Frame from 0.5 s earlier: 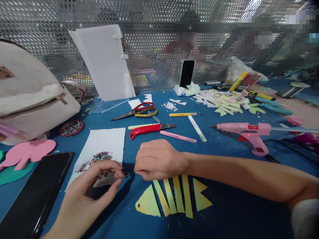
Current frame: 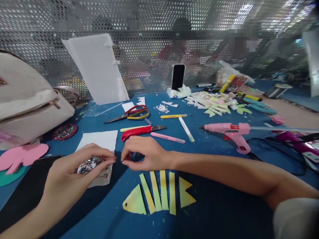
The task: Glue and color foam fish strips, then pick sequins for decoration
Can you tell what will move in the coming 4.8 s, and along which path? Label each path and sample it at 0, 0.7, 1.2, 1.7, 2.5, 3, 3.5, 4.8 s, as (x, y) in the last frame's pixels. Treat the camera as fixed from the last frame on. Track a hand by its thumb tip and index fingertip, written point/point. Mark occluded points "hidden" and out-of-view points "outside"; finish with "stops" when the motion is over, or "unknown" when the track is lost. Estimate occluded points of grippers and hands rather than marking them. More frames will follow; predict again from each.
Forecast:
thin clear beading thread: (120, 161) (127, 140) (122, 140) (125, 142) hidden hidden hidden (121, 170)
left hand: (112, 160)/(110, 160) (119, 143)/(127, 139) (111, 140)/(116, 140) (118, 141)/(124, 142) (93, 170)/(97, 175) (98, 173)/(102, 177) (94, 169)/(93, 170) (116, 175)/(113, 175)
right hand: (123, 162)/(125, 162) (131, 137)/(129, 146) (126, 142)/(126, 144) (126, 142)/(126, 142) (126, 142)/(127, 143) (125, 144)/(127, 145) (124, 145)/(127, 146) (125, 165)/(128, 168)

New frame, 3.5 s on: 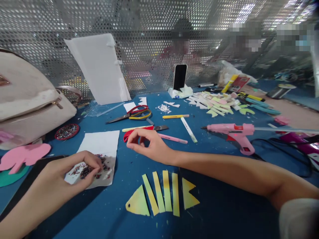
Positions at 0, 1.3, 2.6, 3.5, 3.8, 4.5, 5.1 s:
thin clear beading thread: hidden (124, 171) (124, 172) (124, 162) (126, 153) hidden hidden
tiny bead: hidden (121, 175) (121, 174) (123, 161) (125, 151) hidden hidden
left hand: (96, 169)/(96, 170) (118, 176)/(115, 175) (117, 174)/(118, 176) (119, 163)/(118, 163) (120, 153)/(122, 154) (121, 137)/(133, 134) (113, 164)/(115, 167)
right hand: (127, 145)/(129, 147) (128, 165)/(131, 168) (128, 168)/(131, 170) (128, 162)/(128, 163) (129, 156)/(130, 155) (130, 144)/(128, 139) (130, 138)/(133, 139)

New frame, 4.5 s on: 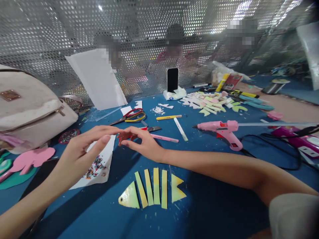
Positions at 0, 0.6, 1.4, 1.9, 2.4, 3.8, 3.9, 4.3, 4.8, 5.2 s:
tiny bead: hidden hidden hidden hidden hidden (109, 160) (115, 166) stops
left hand: (110, 137)/(122, 135) (107, 162)/(109, 166) (97, 164)/(98, 170) (102, 162)/(105, 169) (102, 162)/(103, 168) (107, 160)/(104, 166) (111, 164)/(109, 168) (111, 165)/(108, 163) stops
right hand: (120, 143)/(119, 139) (121, 139)/(123, 139) (119, 145)/(121, 146) (119, 146)/(121, 147) (118, 146)/(121, 147) (119, 142)/(123, 143) (119, 144)/(122, 144) (119, 161)/(123, 163) (120, 164)/(123, 167) (119, 164)/(123, 167)

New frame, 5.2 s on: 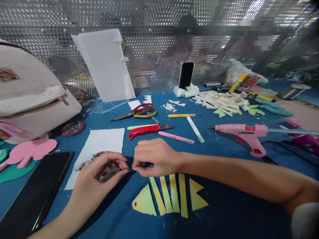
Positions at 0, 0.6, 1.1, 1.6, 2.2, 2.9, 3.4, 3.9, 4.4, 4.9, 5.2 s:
thin clear beading thread: (131, 169) (131, 169) (132, 170) (133, 170) (132, 164) (130, 161) (129, 166) (132, 156) (129, 168) stops
left hand: (125, 168)/(124, 164) (125, 167)/(123, 164) (127, 168)/(125, 165) (130, 165)/(128, 164) (127, 164)/(129, 166) (125, 159)/(126, 163) (127, 164)/(128, 167) (121, 168)/(127, 172) (128, 164)/(128, 172) (124, 170)/(126, 178) (123, 200)/(134, 209)
right hand: (134, 165)/(138, 168) (134, 165)/(138, 168) (134, 166)/(137, 169) (134, 167)/(136, 168) (134, 163)/(137, 165) (133, 160)/(135, 162) (130, 167)/(133, 163) (133, 150)/(135, 150) (132, 168)/(133, 167) (131, 168)/(132, 166) (131, 157)/(133, 156)

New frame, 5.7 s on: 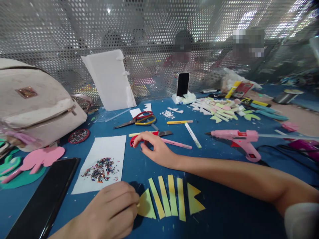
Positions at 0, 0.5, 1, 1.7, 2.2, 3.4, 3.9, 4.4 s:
thin clear beading thread: (136, 173) (130, 173) (131, 165) hidden hidden (132, 163) stops
tiny dark bead: hidden hidden hidden hidden (125, 160) (127, 171) stops
left hand: (128, 207)/(137, 216) (124, 182)/(130, 188) (115, 171)/(119, 166) (124, 159)/(126, 158) (122, 157)/(122, 162) (125, 167)/(120, 163) stops
right hand: (143, 145)/(136, 148) (133, 170)/(131, 170) (132, 163)/(133, 163) (133, 152)/(134, 154) (135, 153)/(136, 153) (142, 159)/(143, 160) stops

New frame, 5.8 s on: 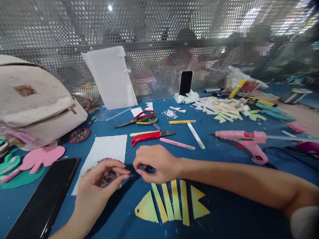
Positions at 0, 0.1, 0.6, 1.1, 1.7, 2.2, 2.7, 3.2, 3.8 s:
thin clear beading thread: (134, 173) (134, 174) (135, 181) (137, 170) (138, 183) (132, 177) hidden hidden hidden
left hand: (126, 171)/(122, 168) (128, 172)/(122, 169) (131, 176)/(128, 174) (141, 202)/(140, 204) (136, 185)/(134, 190) (129, 175)/(126, 178) (96, 158)/(97, 154) (103, 160)/(105, 162) (105, 161)/(105, 163)
right hand: (138, 168)/(139, 172) (137, 170)/(137, 172) (134, 181)/(132, 178) (140, 156)/(140, 155) (142, 158)/(133, 162) (133, 178)/(132, 174) (135, 166)/(135, 168) (135, 168)/(134, 171) (135, 168)/(134, 171)

